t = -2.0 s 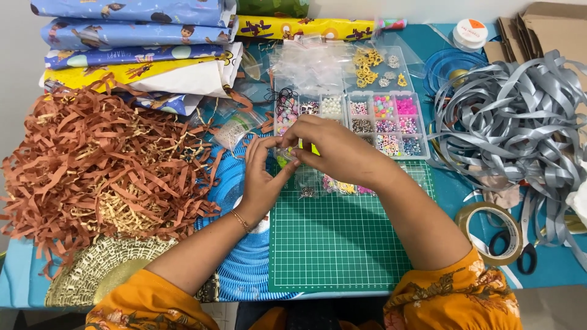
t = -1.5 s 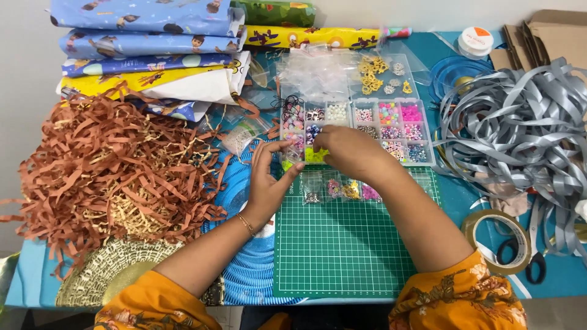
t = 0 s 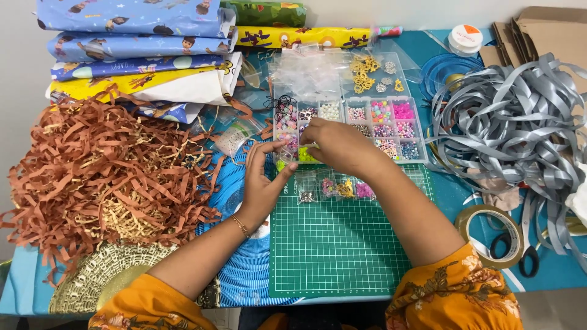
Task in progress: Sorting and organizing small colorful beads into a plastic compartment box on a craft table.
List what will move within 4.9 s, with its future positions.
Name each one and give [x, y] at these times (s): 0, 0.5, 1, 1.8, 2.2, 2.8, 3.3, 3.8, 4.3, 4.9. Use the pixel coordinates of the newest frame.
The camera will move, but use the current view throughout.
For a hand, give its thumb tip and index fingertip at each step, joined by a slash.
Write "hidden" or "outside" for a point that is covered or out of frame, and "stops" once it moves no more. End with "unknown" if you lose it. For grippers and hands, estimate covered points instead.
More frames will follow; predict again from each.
right hand: [311, 151]/[308, 144] [313, 157]/[305, 149] [313, 156]/[309, 152] [297, 153]/[293, 149] [289, 151]/[277, 147] [323, 153]/[319, 149] [321, 158]/[321, 150] [317, 153]/[322, 148] [313, 155]/[317, 146] [303, 140]/[301, 135]

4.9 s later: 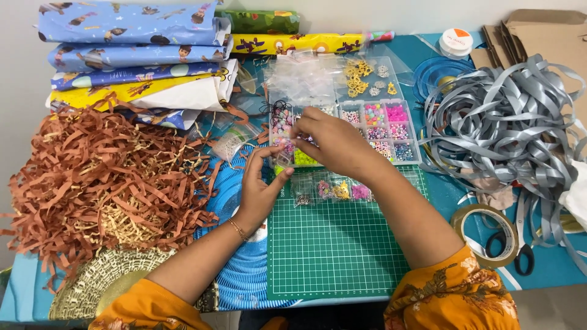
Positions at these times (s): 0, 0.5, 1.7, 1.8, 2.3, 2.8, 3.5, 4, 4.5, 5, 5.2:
right hand: [298, 143]/[296, 138] [309, 149]/[305, 148] [311, 152]/[310, 150] [305, 149]/[304, 147] [287, 154]/[281, 153] [315, 148]/[310, 146] [311, 158]/[308, 157] [311, 158]/[309, 155] [307, 146]/[303, 142] [309, 153]/[301, 148] [310, 153]/[302, 147]

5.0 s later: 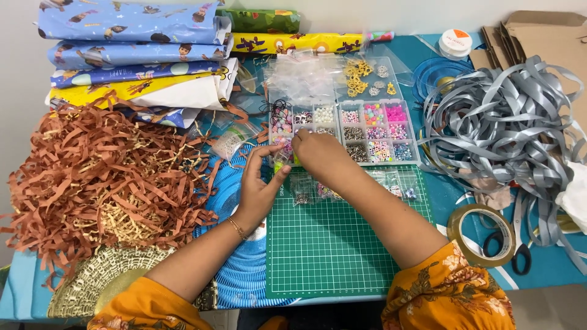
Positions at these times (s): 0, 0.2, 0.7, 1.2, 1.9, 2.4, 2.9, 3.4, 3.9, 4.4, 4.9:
small clear bag of neon green beads: [280, 162] [281, 161] [282, 164] [282, 165] [279, 165] [290, 164] [287, 163] [293, 175] [289, 193] stops
left hand: [288, 165]/[280, 148] [289, 166]/[280, 149] [290, 168]/[280, 150] [292, 169]/[282, 150] [290, 168]/[279, 148] [295, 174]/[288, 159] [278, 160]/[277, 158] [287, 164]/[284, 167] [250, 163]/[254, 145] [316, 257]/[323, 227] [290, 183]/[296, 169]
right hand: [308, 153]/[301, 148] [310, 153]/[301, 147] [293, 160]/[292, 154] [289, 157]/[287, 153] [286, 168]/[288, 165] [301, 154]/[299, 155] [289, 162]/[284, 152] [294, 166]/[296, 168] [301, 174]/[300, 172] [301, 187]/[306, 183] [326, 98]/[337, 94]

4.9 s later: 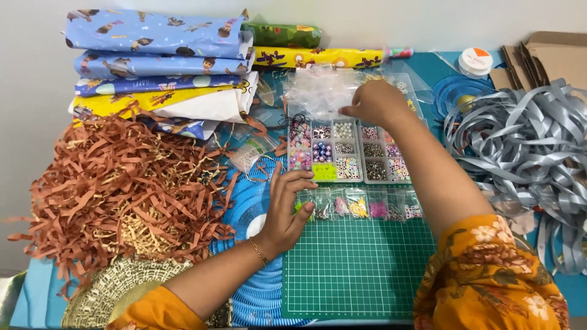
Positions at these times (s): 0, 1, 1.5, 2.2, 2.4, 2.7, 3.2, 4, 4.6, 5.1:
small clear zip bag: hidden [322, 196] [331, 214] [329, 209] [337, 216] [333, 206] [334, 205] [333, 197] [334, 208] [332, 207]
left hand: [311, 203]/[316, 188] [318, 211]/[318, 181] [339, 242]/[337, 201] [340, 229]/[333, 191] [340, 223]/[336, 191] [333, 214]/[333, 186] [336, 219]/[323, 185] [331, 210]/[323, 214] [338, 218]/[341, 201] [337, 216]/[337, 193]
right hand: [345, 114]/[355, 110] [335, 208]/[324, 215] [336, 216]/[332, 226] [342, 206]/[335, 201] [341, 206]/[339, 198] [337, 209]/[335, 208] [340, 205]/[337, 203] [344, 206]/[347, 210] [338, 213]/[339, 214] [333, 216]/[327, 212]

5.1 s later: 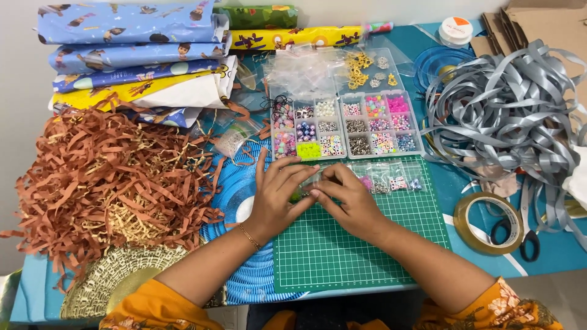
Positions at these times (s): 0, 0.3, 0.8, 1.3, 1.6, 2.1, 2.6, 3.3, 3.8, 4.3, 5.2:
small clear zip bag: [314, 183] [315, 182] [314, 186] [313, 187] [270, 158] [257, 146] [264, 147] [267, 149] [270, 151] [270, 153] [255, 148]
left hand: [319, 192]/[317, 168] [319, 191]/[320, 171] [320, 194]/[320, 172] [322, 194]/[323, 173] [276, 164]/[277, 145] [260, 153]/[257, 138] [270, 152]/[263, 138] [270, 153]/[268, 140] [277, 155]/[269, 138] [280, 156]/[270, 138] [256, 155]/[255, 138]
right hand: [314, 191]/[309, 189] [313, 190]/[314, 190] [317, 191]/[308, 187] [313, 194]/[316, 191] [341, 164]/[330, 156] [293, 137]/[286, 126] [288, 137]/[287, 130] [277, 148]/[278, 138] [272, 140]/[267, 141] [275, 145]/[270, 141] [284, 150]/[287, 143]

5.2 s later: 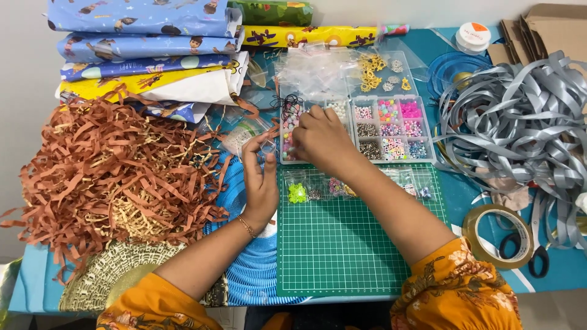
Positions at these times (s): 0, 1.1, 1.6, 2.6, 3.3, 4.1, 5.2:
small clear zip bag: [268, 147] [288, 156] [285, 159] [285, 158] [270, 147] [269, 146] [275, 149]
left hand: [268, 154]/[268, 136] [295, 162]/[284, 144] [298, 164]/[289, 144] [301, 165]/[284, 138] [275, 149]/[273, 130] [271, 150]/[270, 130] [279, 153]/[280, 133]
right hand: [295, 150]/[299, 143] [298, 152]/[296, 146] [298, 167]/[296, 167] [297, 154]/[284, 156] [307, 127]/[299, 127] [294, 144]/[294, 143] [303, 138]/[305, 131]

